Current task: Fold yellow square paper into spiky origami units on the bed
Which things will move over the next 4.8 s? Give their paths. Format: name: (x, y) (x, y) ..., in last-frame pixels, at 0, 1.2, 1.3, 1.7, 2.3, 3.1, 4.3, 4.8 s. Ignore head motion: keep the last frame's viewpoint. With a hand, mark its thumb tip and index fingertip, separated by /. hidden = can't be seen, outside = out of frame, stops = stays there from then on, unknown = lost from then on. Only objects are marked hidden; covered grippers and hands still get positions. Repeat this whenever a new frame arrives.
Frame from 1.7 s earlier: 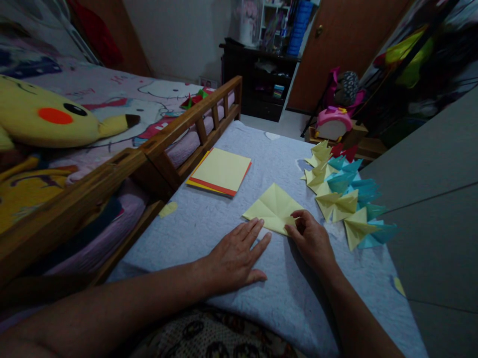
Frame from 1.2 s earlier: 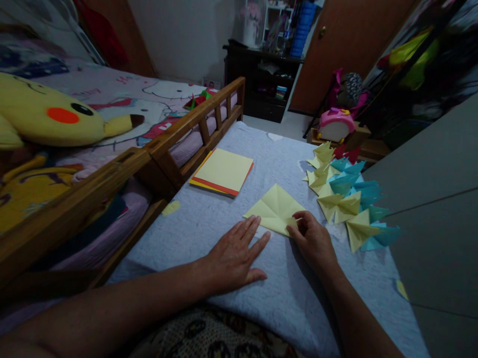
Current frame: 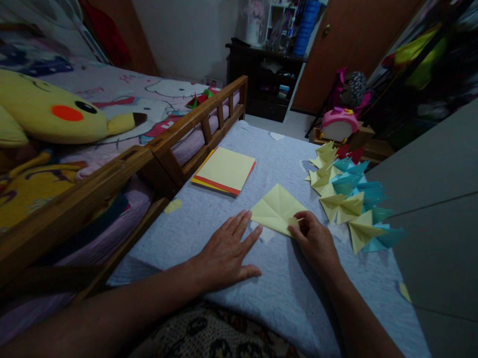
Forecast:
yellow origami paper sheet: (278, 209) (277, 208) (277, 208) (277, 208) (278, 207) (281, 208) (280, 211) (288, 211)
left hand: (257, 273)/(260, 228) (267, 271)/(271, 237) (266, 270)/(271, 235) (266, 268)/(273, 232) (267, 268)/(274, 231) (257, 255)/(263, 227) (249, 243)/(260, 224) (275, 239)/(290, 229)
right hand: (291, 226)/(294, 220) (292, 226)/(294, 219) (293, 225)/(294, 218) (294, 224)/(296, 216) (295, 224)/(295, 221) (276, 244)/(265, 223) (298, 239)/(303, 218) (290, 239)/(284, 237)

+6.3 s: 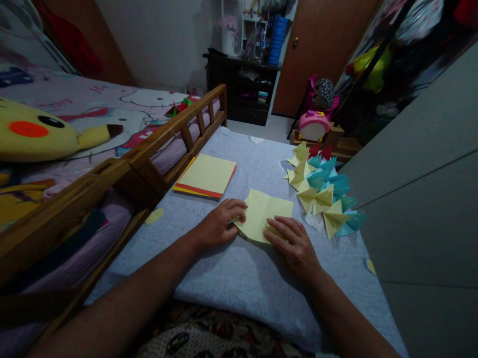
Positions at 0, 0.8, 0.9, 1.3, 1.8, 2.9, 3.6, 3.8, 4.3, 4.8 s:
left hand: (232, 225)/(243, 224) (232, 229)/(232, 233) (231, 228)/(231, 232) (231, 223)/(231, 225) (249, 260)/(257, 242) (242, 255)/(248, 231) (241, 256)/(246, 229) (241, 255)/(246, 228) (240, 255)/(243, 227) (234, 252)/(232, 222)
right hand: (274, 240)/(264, 235) (271, 236)/(269, 242) (273, 233)/(270, 234) (273, 232)/(272, 221) (273, 231)/(272, 219) (271, 230)/(268, 232) stops

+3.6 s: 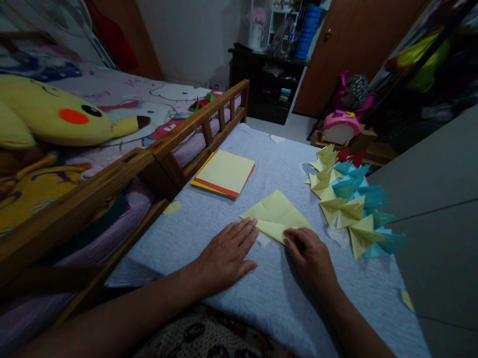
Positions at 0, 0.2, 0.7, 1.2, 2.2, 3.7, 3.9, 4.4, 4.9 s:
left hand: (253, 261)/(260, 234) (253, 260)/(260, 233) (252, 260)/(257, 230) (246, 255)/(246, 224) (247, 255)/(253, 230) (252, 257)/(259, 230) (252, 258)/(259, 229) (252, 258)/(261, 231) (253, 259)/(262, 232)

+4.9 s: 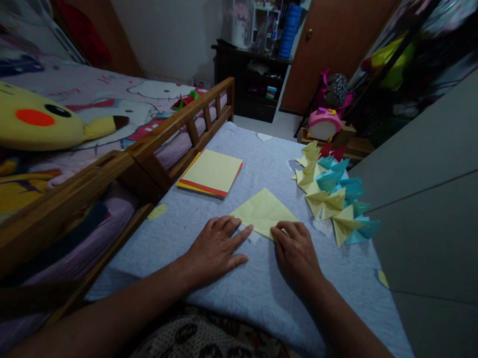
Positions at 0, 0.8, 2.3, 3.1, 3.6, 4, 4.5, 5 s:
yellow origami paper sheet: (264, 212) (265, 211) (264, 212) (273, 218) (265, 220) (263, 220) (264, 216) (263, 216)
left hand: (244, 256)/(252, 229) (244, 252)/(247, 225) (248, 244)/(262, 217) (242, 227)/(251, 231) (238, 235)/(239, 240) (234, 229)/(232, 235) (233, 228)/(236, 231) (233, 225)/(234, 228)
right hand: (278, 237)/(269, 233) (267, 244)/(251, 226) (279, 233)/(277, 234) (294, 237)/(286, 239) (274, 249)/(266, 246) (268, 253)/(262, 252) (274, 237)/(271, 242) (277, 233)/(278, 238)

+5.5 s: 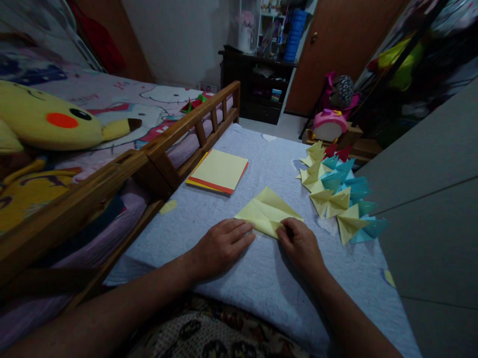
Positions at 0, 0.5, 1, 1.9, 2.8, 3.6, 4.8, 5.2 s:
left hand: (246, 241)/(253, 238) (249, 246)/(254, 235) (264, 263)/(268, 234) (263, 270)/(266, 234) (255, 269)/(260, 234) (231, 242)/(237, 220) (232, 217)/(233, 221) (230, 216)/(230, 221)
right hand: (281, 229)/(281, 232) (282, 227)/(284, 214) stops

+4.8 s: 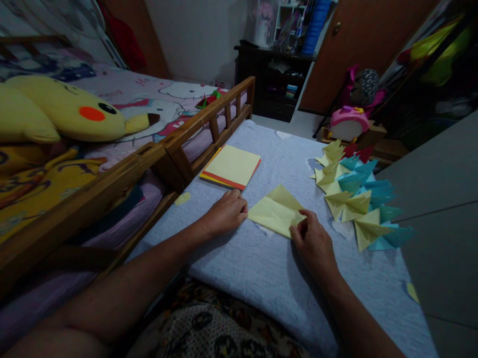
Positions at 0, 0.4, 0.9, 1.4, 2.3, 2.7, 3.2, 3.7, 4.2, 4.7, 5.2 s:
left hand: (243, 213)/(244, 217) (241, 211)/(241, 216) (262, 246)/(269, 237) (271, 272)/(270, 228) (250, 254)/(243, 216) (257, 252)/(262, 231) (265, 264)/(270, 231) (267, 266)/(272, 230) (269, 265)/(273, 232) (261, 255)/(265, 229) (255, 249)/(255, 225)
right hand: (294, 226)/(297, 214) (294, 227)/(297, 214) (295, 227)/(297, 213) (295, 226)/(297, 213) (295, 227)/(297, 214) (294, 227)/(297, 213) (296, 227)/(300, 212) (296, 226)/(300, 215) (294, 235)/(287, 231) (283, 246)/(269, 225) (317, 265)/(299, 243)

